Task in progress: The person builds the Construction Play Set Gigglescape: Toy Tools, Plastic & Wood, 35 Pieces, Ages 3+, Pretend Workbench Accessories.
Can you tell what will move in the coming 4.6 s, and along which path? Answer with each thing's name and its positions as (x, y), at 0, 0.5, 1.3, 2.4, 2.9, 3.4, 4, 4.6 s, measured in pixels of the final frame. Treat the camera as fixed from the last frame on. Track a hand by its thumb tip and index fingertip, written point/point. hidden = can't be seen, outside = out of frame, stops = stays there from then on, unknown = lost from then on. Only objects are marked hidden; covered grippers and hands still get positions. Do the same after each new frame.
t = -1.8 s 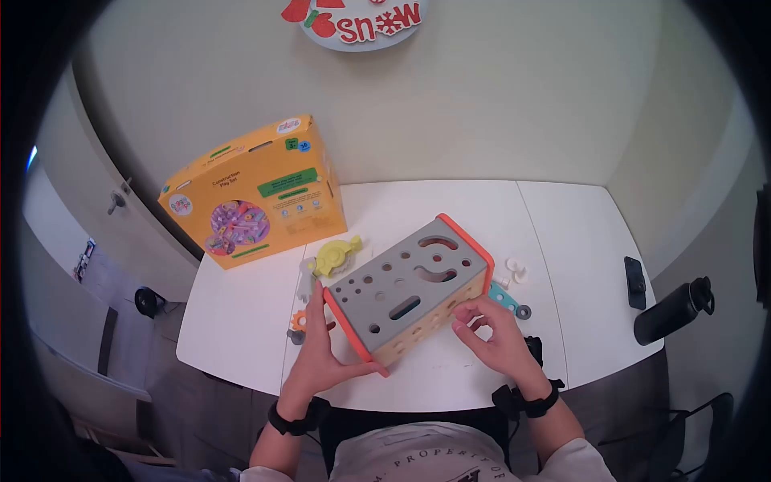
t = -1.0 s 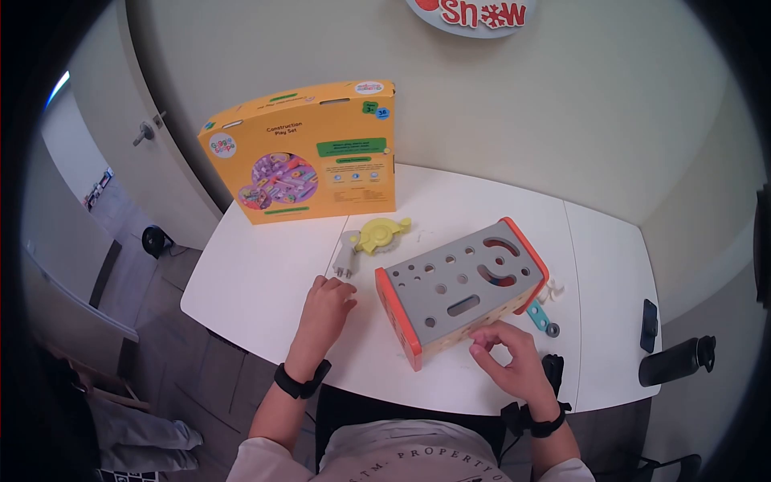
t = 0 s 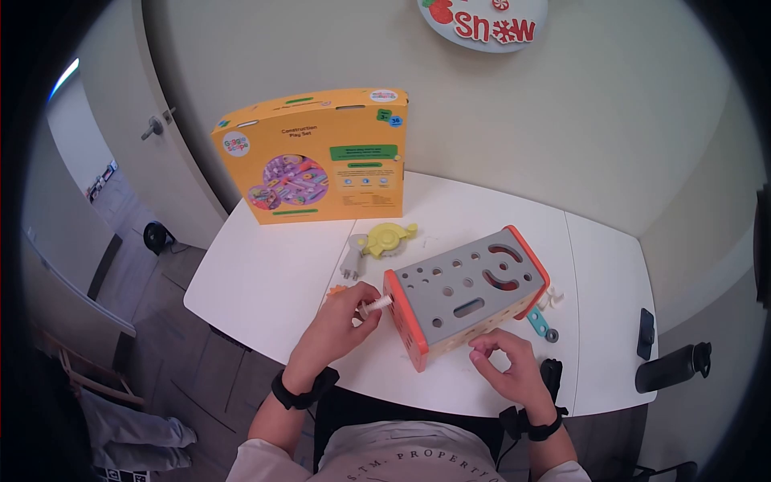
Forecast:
white toy bolt: (377, 305) (381, 299) hidden hidden hidden (391, 284) stops
orange toy gear: (336, 292) (336, 292) (336, 292) (336, 292) (336, 292) (336, 292) (336, 292) (349, 302)
left hand: (379, 314)/(376, 301) (387, 316)/(386, 281) (438, 362)/(391, 270) (405, 334)/(381, 253) (394, 334)/(376, 257) (408, 356)/(389, 263) (367, 333)/(355, 267) (350, 309)/(352, 292)
right hand: (472, 357)/(472, 345) (471, 353)/(471, 341) (521, 325)/(529, 310) (511, 334)/(518, 321) (517, 327)/(524, 310) (510, 333)/(519, 318) stops

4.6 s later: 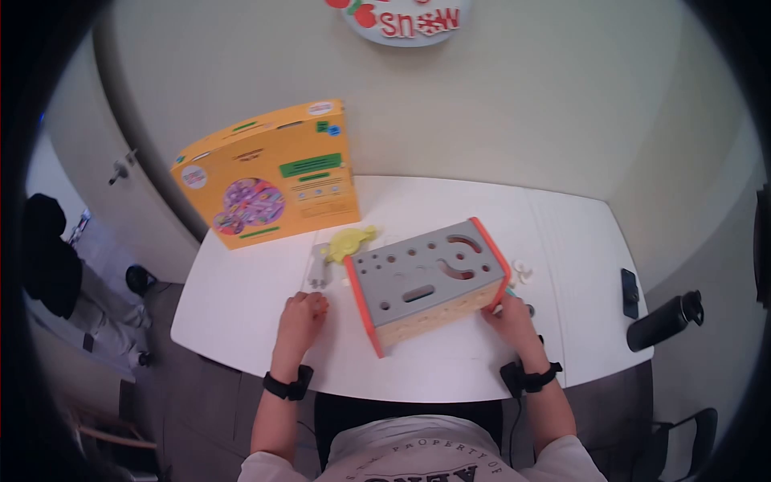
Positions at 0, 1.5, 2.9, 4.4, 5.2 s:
orange toy gear: (320, 310) (353, 332) (368, 348) (399, 344) (436, 323)
white toy bolt: hidden (517, 276) (519, 288) (524, 284) (455, 344)
left hand: (322, 316)/(322, 300) (352, 340)/(361, 317) (366, 355)/(375, 339) (389, 354)/(391, 338) (419, 334)/(428, 315)
right hand: (484, 311)/(488, 303) (515, 288)/(521, 276) (517, 296)/(521, 285) (525, 294)/(528, 284) (462, 361)/(468, 342)

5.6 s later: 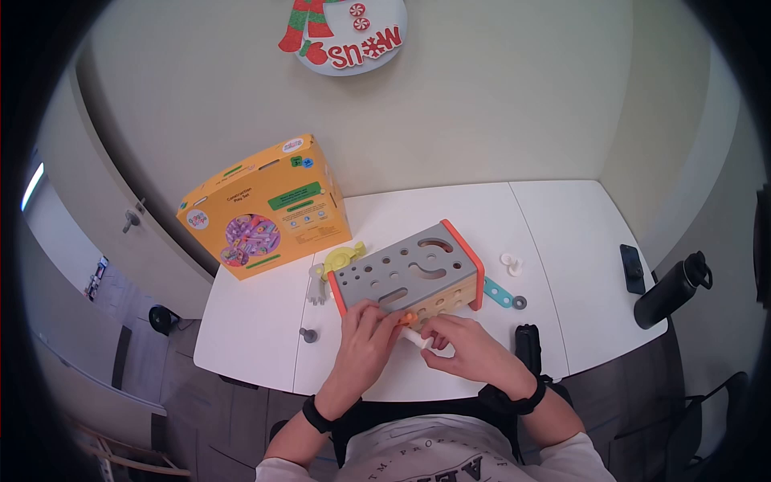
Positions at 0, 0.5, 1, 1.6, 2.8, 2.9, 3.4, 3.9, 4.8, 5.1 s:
orange toy gear: (407, 318) (410, 319) (407, 315) (409, 317) (395, 322) (397, 325) (402, 360) (400, 370) stops
white toy bolt: (417, 339) (420, 336) (419, 335) (419, 333) (476, 298) (481, 295) (474, 302) (438, 356) (434, 358) (432, 359)
left hand: (396, 332)/(401, 313) (398, 332)/(403, 313) (396, 330)/(403, 313) (398, 329)/(397, 314) (386, 331)/(387, 318) (387, 335)/(389, 323) (389, 363)/(394, 354) stops
right hand: (423, 354)/(427, 337) (428, 353)/(432, 337) (425, 352)/(431, 336) (426, 351)/(431, 335) (485, 316)/(488, 302) (491, 313)/(496, 299) (484, 319)/(489, 306) (450, 365)/(451, 350) (442, 368)/(442, 354) (440, 367)/(440, 353)

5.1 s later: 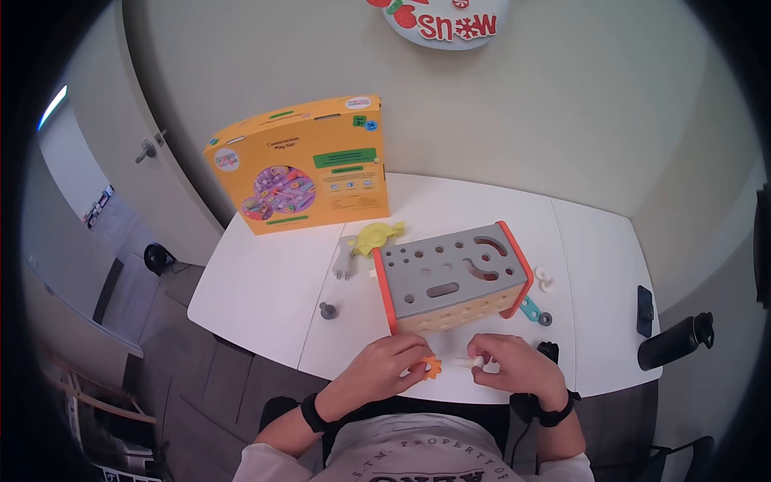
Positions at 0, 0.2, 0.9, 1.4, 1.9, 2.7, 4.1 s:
orange toy gear: (431, 368) (431, 367) (434, 366) (434, 365) (446, 329) (459, 316) (445, 316)
white toy bolt: (467, 363) (468, 363) (471, 362) (470, 362) (471, 361) (463, 336) (448, 326)
left hand: (423, 367)/(428, 356) (424, 367)/(427, 358) (426, 369)/(429, 358) (426, 367)/(430, 357) (431, 342)/(437, 329) (437, 329)/(450, 315) (421, 329)/(432, 290)
right hand: (474, 372)/(477, 358) (475, 372)/(478, 357) (476, 373)/(477, 356) (475, 372)/(478, 357) (474, 374)/(476, 357) (465, 355)/(469, 339) (451, 337)/(459, 326)

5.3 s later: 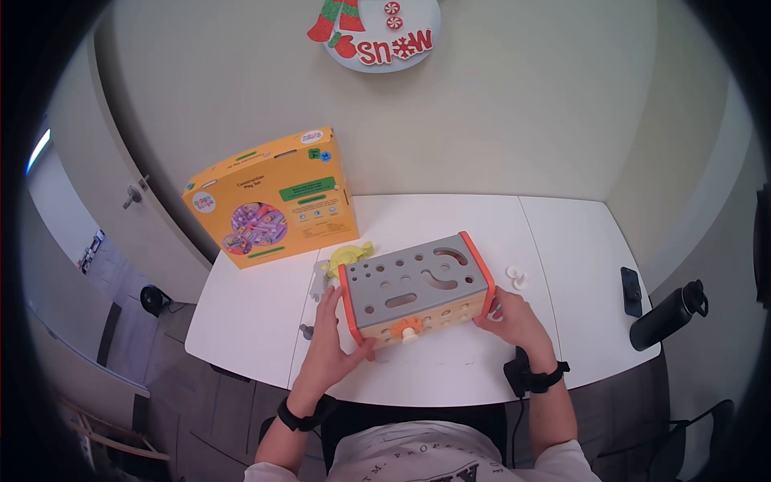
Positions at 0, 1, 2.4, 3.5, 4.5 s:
gray toy bolt: (307, 331) (307, 331) (307, 331) (357, 358) (450, 333)
left hand: (372, 345)/(340, 288) (368, 347)/(339, 286) (363, 347)/(330, 283) (370, 370)/(363, 350) (375, 354)/(347, 295)
right hand: (476, 320)/(486, 301) (475, 329)/(479, 319) (507, 317)/(510, 301) (486, 324)/(490, 303) (458, 349)/(454, 334)

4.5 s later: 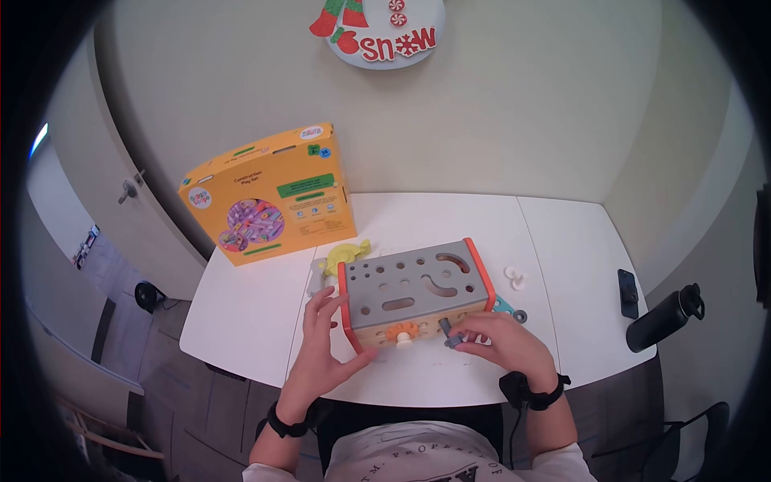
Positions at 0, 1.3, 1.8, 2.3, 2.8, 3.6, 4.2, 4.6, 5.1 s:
wooden toy toolbox with gray base and red ends: (416, 294) (415, 293) (407, 298) (409, 298) (407, 295) (413, 313) (415, 319) (417, 309) (416, 303)
orange toy gear: (402, 333) (399, 332) (389, 295) (389, 292) (380, 274) (383, 281) (392, 278) hidden hidden
white toy bolt: (404, 340) (401, 338) (389, 294) (389, 288) (377, 265) (381, 273) (392, 278) (393, 289) hidden
gray toy bolt: (451, 334) (442, 321) (435, 282) (433, 280) (422, 263) (424, 270) (431, 286) (429, 291) hidden
left hand: (374, 355)/(347, 295) (360, 343)/(337, 277) (345, 314)/(326, 271) (344, 310)/(325, 270) (332, 293)/(324, 268) (327, 289)/(350, 293) (325, 293)/(347, 318) (343, 306)/(348, 309) (350, 314)/(349, 311)
right hand: (458, 350)/(455, 335) (476, 330)/(482, 321) (483, 311)/(495, 317) (482, 328)/(481, 307) (474, 310)/(472, 286) (481, 298)/(485, 294) (486, 283)/(482, 284) (477, 263)/(484, 278) (470, 254)/(478, 270)

